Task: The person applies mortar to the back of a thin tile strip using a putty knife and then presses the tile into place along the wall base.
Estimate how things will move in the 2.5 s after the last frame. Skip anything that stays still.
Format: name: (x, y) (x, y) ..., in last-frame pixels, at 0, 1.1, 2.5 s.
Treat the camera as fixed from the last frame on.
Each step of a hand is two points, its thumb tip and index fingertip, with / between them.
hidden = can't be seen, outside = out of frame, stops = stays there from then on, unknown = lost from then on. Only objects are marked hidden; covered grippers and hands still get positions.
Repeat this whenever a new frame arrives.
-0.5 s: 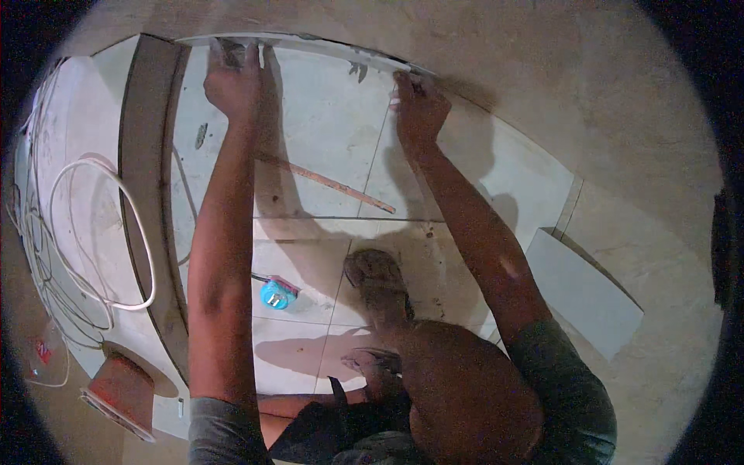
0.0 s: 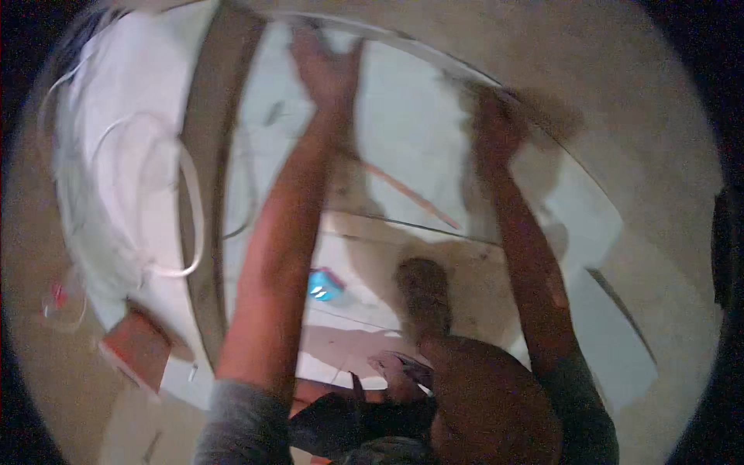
left hand: (376, 42)/(317, 22) (380, 33)/(295, 4) (380, 46)/(311, 13)
right hand: (492, 106)/(486, 102) (495, 102)/(498, 105) (494, 100)/(503, 102)

